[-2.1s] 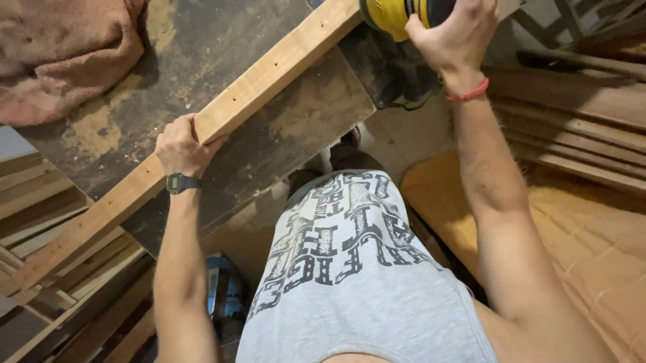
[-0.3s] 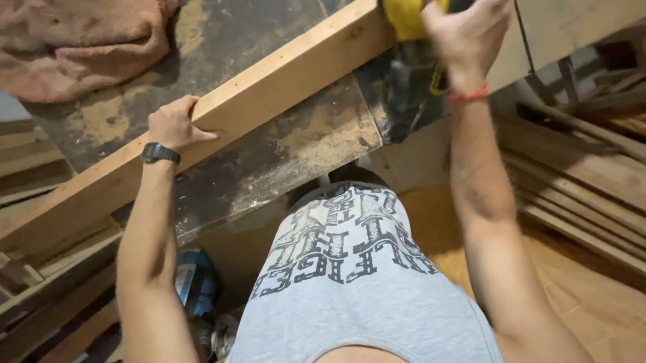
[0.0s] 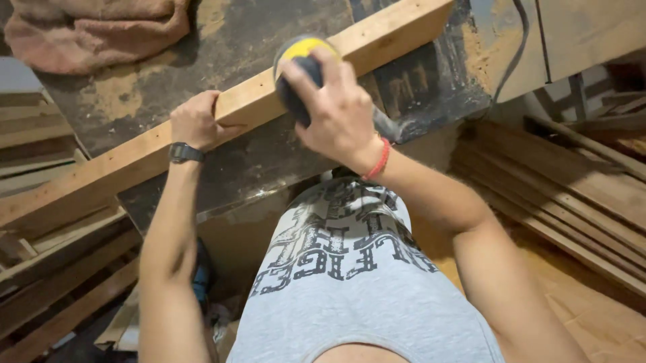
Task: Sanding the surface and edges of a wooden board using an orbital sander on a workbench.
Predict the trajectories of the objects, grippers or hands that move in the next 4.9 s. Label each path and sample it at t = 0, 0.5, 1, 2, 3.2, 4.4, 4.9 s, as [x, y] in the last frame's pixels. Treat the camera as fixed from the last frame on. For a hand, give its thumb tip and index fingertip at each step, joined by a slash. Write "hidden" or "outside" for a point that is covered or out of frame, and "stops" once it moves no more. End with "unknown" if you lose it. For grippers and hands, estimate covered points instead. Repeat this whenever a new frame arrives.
yellow and black orbital sander: [306, 77] [421, 46] [493, 50] [258, 112] hidden hidden [63, 174]
long wooden board: [224, 117] [171, 154] [244, 123] [220, 120] stops
left hand: [244, 124]/[221, 98] [237, 150]/[187, 107] [236, 142]/[202, 125] [213, 196]/[194, 186] [165, 222]/[151, 215] [165, 230]/[156, 223] [161, 235]/[154, 226]
right hand: [311, 102]/[302, 56] [423, 36]/outside [506, 55]/outside [281, 118]/[227, 69] unknown

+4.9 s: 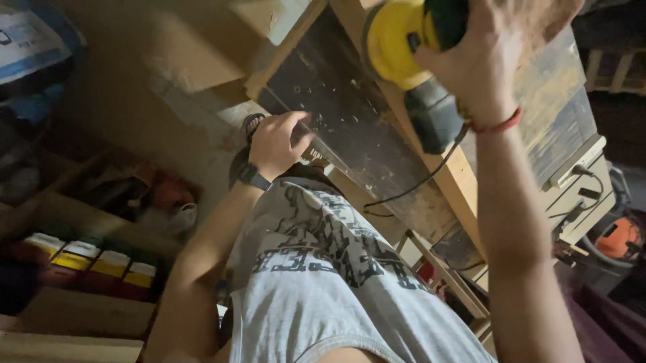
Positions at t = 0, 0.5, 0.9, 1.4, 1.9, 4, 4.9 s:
yellow and black orbital sander: [416, 40] [393, 35] [455, 124] [451, 63] [448, 16] [434, 121] [459, 172]
long wooden board: [406, 113] [406, 113] [406, 113] [406, 113] [406, 113] hidden [458, 163]
left hand: [312, 134]/[309, 115] [316, 140]/[307, 121] [340, 140]/[339, 122] [394, 102]/[396, 75] [371, 78]/[402, 63] unknown
right hand: [424, 35]/outside [423, 37]/[452, 24] [460, 134]/[496, 84] unknown

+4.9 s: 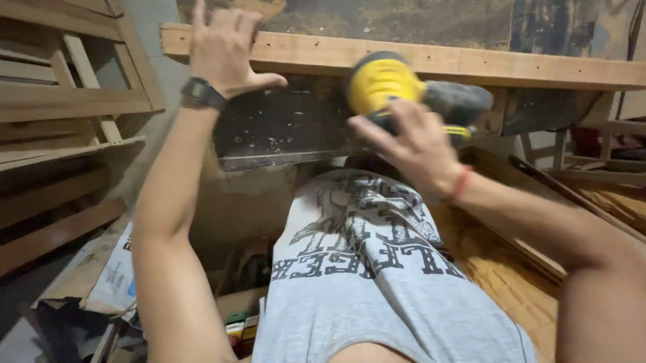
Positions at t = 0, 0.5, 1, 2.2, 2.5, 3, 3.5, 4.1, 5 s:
yellow and black orbital sander: [390, 97] [557, 96] [531, 73] [222, 99] [151, 124] [145, 114] [141, 158] [173, 115] [216, 126]
long wooden board: [424, 63] [399, 80] [397, 73] [394, 69] stops
left hand: [287, 76]/[254, 23] [277, 97]/[245, 80] [255, 71]/[236, 77] [232, 197]/[228, 190] [264, 200]/[266, 200] [264, 210]/[266, 212] [267, 208]/[269, 209] [271, 204]/[274, 204] [279, 201]/[281, 199]
right hand: [379, 129]/[352, 125] [546, 124]/[612, 72] [535, 86]/[588, 24] [228, 107]/[174, 59] [149, 125]/[91, 98] [137, 119]/[79, 88] [143, 159]/[73, 148] [178, 121]/[113, 88] [232, 131]/[174, 95]

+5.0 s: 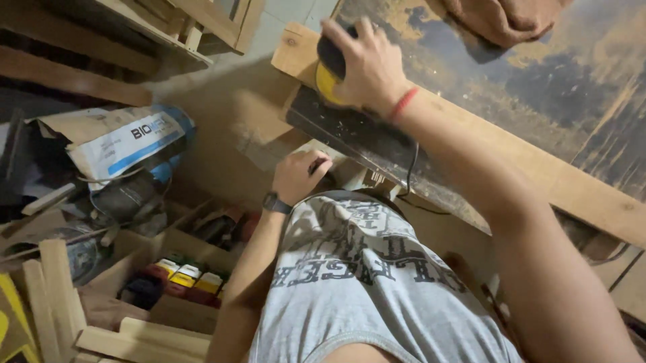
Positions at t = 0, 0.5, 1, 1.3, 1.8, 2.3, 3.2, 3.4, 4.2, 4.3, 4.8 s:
yellow and black orbital sander: [335, 69] [360, 80] [370, 94] [384, 95] [508, 166] [550, 173] [421, 111] [371, 86] [349, 82] [368, 96] [467, 146]
left hand: [329, 162]/[327, 165] [334, 157]/[333, 155] [331, 144]/[330, 143] [396, 107]/[388, 65] [543, 168]/[545, 142] [600, 237]/[610, 193] [452, 135]/[432, 95] [405, 112]/[380, 73] [370, 136]/[354, 100] [393, 151]/[382, 114] [494, 208]/[502, 175]
right hand: [341, 82]/[330, 22] [357, 91]/[361, 37] [357, 99]/[368, 56] [372, 103]/[371, 60] [485, 161]/[489, 149] [589, 220]/[604, 197] [419, 141]/[424, 111] [373, 111]/[381, 86] [335, 143]/[352, 108] [358, 158]/[374, 122] [473, 213]/[482, 186]

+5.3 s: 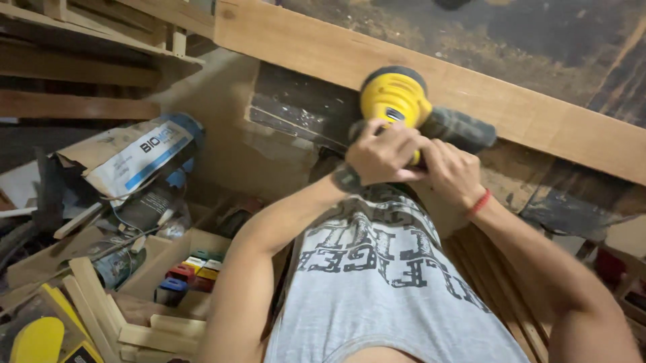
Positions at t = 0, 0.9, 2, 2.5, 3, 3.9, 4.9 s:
yellow and black orbital sander: [394, 109] [270, 22] [498, 102] [397, 28] [413, 4] [414, 11] [554, 92]
left hand: [426, 178]/[423, 139] [291, 83]/[266, 41] [552, 142]/[544, 96] [430, 44]/[415, 5] [465, 14]/outside [454, 22]/outside [627, 81]/[599, 62]
right hand: [402, 175]/[422, 152] [268, 84]/[282, 55] [506, 139]/[537, 120] [399, 55]/[413, 19] [433, 28]/[442, 5] [426, 39]/[439, 18] [559, 115]/[571, 100]

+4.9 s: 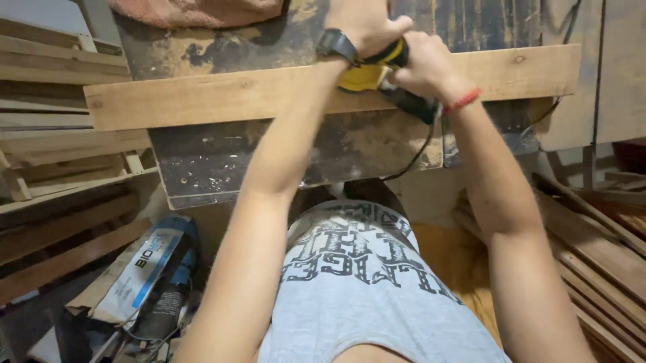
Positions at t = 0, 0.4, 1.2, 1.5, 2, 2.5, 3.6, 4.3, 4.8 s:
yellow and black orbital sander: [373, 61] [382, 85] [276, 115] [326, 117] [464, 105] [560, 85] [562, 68] [489, 47] [512, 22]
left hand: [414, 23]/[387, 20] [408, 56]/[390, 56] [285, 135]/[283, 115] [341, 142]/[337, 120] [513, 136]/[509, 112] [583, 105]/[601, 61] [591, 95]/[602, 45] [522, 66]/[529, 19] [544, 41]/outside
right hand: [391, 75]/[396, 57] [395, 100]/[401, 80] [298, 153]/[297, 124] [343, 161]/[346, 129] [491, 138]/[490, 118] [559, 102]/[577, 83] [551, 97]/[562, 52] [487, 75]/[497, 45] [504, 52]/[522, 21]

